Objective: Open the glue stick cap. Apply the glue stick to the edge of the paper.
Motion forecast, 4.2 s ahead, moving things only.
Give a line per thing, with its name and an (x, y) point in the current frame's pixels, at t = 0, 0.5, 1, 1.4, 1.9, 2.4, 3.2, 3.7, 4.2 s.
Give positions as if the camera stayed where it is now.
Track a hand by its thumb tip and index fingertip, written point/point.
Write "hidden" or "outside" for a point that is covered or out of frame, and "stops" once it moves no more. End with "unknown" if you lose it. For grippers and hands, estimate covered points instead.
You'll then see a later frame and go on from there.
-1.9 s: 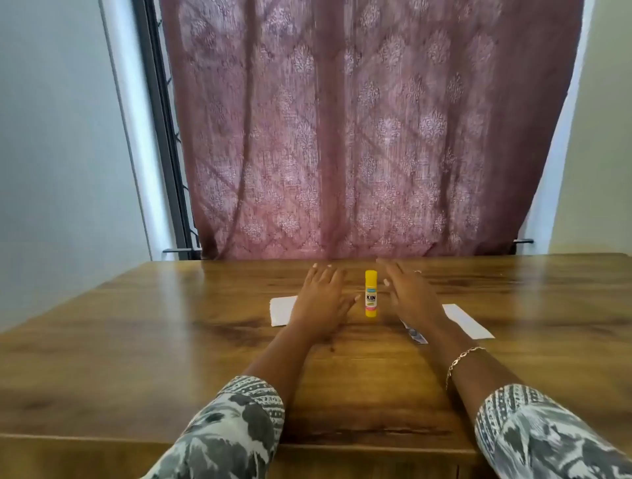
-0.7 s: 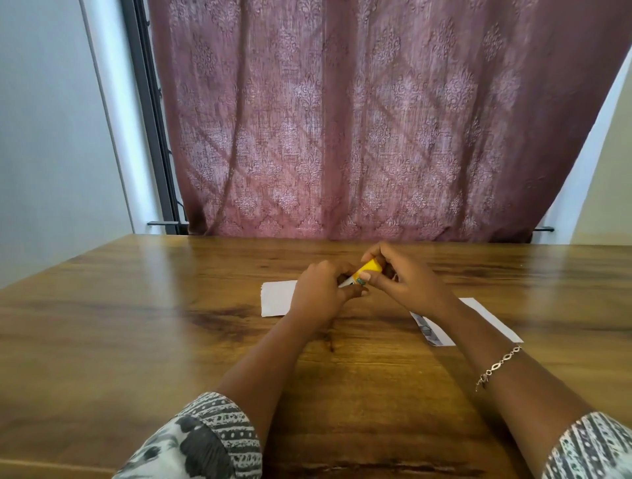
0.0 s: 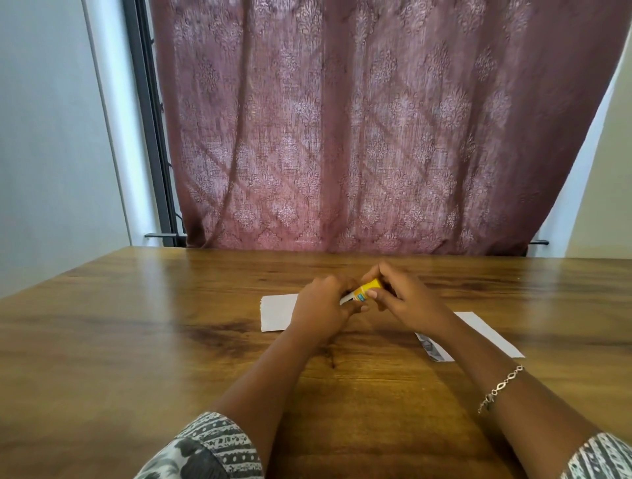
glue stick: (350, 297) (351, 299) (350, 298) (342, 305) (337, 298) (334, 293) (349, 283) stops
yellow glue cap: (373, 285) (375, 289) (376, 291) (368, 291) (381, 287) (387, 303) hidden hidden hidden
left hand: (369, 301)/(362, 290) (371, 299)/(363, 288) (369, 300)/(365, 284) (355, 307)/(352, 307) (347, 299)/(344, 301) (344, 300)/(339, 289) (359, 287)/(355, 280) stops
right hand: (364, 290)/(362, 286) (365, 295)/(365, 287) (367, 293)/(366, 293) (359, 297)/(354, 290) (377, 292)/(371, 281) (382, 311)/(372, 294) (339, 312)/(342, 294) (334, 317)/(340, 298) (338, 310)/(341, 299)

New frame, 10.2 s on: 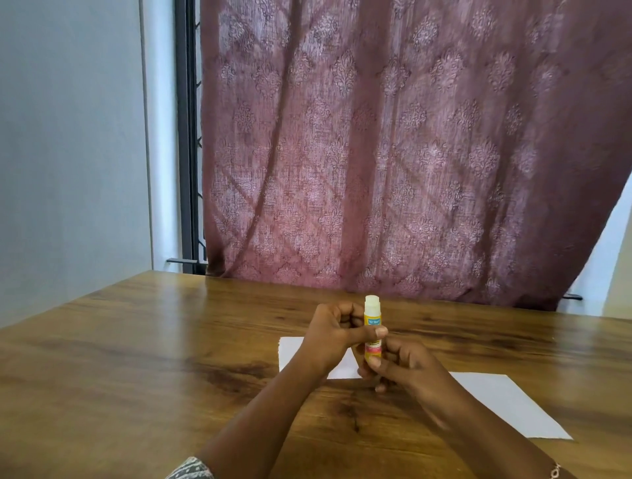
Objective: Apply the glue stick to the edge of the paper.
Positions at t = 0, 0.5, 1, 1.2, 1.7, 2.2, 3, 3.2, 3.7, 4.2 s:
glue stick: (373, 329) (376, 326) (377, 329) (377, 328) (445, 318) (524, 351) (505, 359) (510, 351) (536, 340) (497, 334)
white paper with printed strip: (501, 404) (501, 404) (501, 404) (501, 404) (501, 404) (501, 404) (513, 403) (511, 399) (505, 395) (453, 394)
left hand: (385, 334)/(379, 327) (383, 328)/(385, 321) (389, 330)/(393, 324) (390, 328)/(394, 323) (391, 338)/(395, 329) (451, 411)/(459, 390) (477, 447)/(468, 411) (478, 450)/(467, 411) (474, 456)/(466, 415) (394, 350)/(393, 352)
right hand: (362, 358)/(354, 350) (373, 359)/(360, 356) (372, 361)/(362, 363) (376, 358)/(357, 357) (422, 329)/(422, 321) (502, 378)/(522, 369) (492, 397)/(508, 368) (491, 388)/(509, 366) (506, 367)/(520, 357) (459, 366)/(480, 349)

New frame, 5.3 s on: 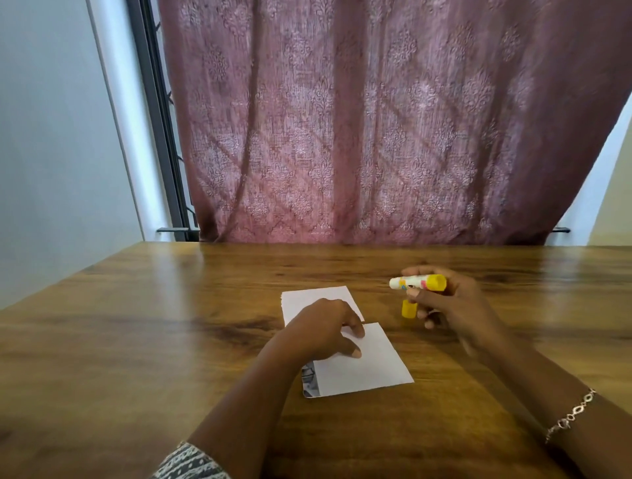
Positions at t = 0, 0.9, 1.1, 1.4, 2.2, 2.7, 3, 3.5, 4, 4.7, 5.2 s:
glue stick: (418, 282) (390, 301) (391, 299) (389, 300) (389, 304) (396, 310) (397, 314) (403, 324) (414, 337) (430, 340) (437, 332)
left hand: (361, 343)/(364, 323) (361, 344)/(364, 325) (361, 343)/(364, 326) (362, 344)/(365, 327) (363, 344)/(366, 326) (363, 345)/(366, 327) (363, 344)/(365, 326) (363, 345)/(365, 327) (362, 344)/(364, 327) (361, 347)/(369, 326) (358, 360)/(369, 337)
right hand: (406, 290)/(400, 274) (379, 302)/(384, 300) (378, 298)/(384, 296) (375, 300)/(381, 297) (374, 305)/(381, 302) (379, 311)/(386, 307) (381, 315)/(387, 309) (388, 325)/(390, 315) (396, 340)/(397, 329) (412, 340)/(409, 334) (421, 331)/(419, 331)

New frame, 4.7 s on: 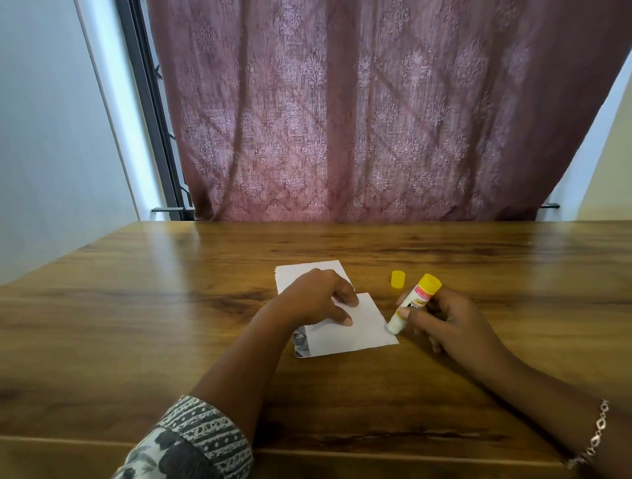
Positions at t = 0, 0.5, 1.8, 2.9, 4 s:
glue stick: (414, 304) (421, 297) (403, 273) (398, 281) (412, 304)
white paper with printed strip: (342, 325) (341, 331) (366, 330) stops
left hand: (351, 314)/(358, 296) (347, 326)/(358, 305) (369, 313)/(369, 298) stops
right hand: (397, 305)/(394, 300) (406, 296)/(404, 296) (394, 272)/(397, 277) (384, 281)/(390, 276) (394, 307)/(399, 306)

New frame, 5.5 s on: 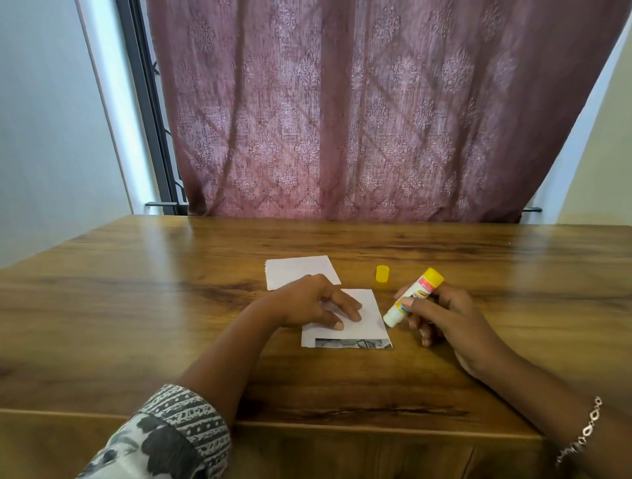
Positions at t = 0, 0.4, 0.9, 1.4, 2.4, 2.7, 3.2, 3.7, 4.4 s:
glue stick: (414, 297) (418, 294) (415, 291) (389, 268) (381, 275) (384, 281) (391, 296) (398, 308) (411, 295)
left hand: (343, 321)/(358, 311) (347, 323)/(356, 310) (360, 312)/(337, 297) (364, 304)/(346, 282) (366, 302)/(351, 280) (366, 302)/(351, 280) (366, 302)/(349, 281) (365, 302)/(347, 282) (340, 320)/(354, 311)
right hand: (399, 296)/(393, 298) (403, 291)/(398, 293) (400, 288)/(398, 291) (377, 268)/(378, 273) (368, 275)/(375, 275) (370, 282)/(375, 281) (376, 298)/(379, 297) (382, 312)/(381, 309) (397, 294)/(390, 293)

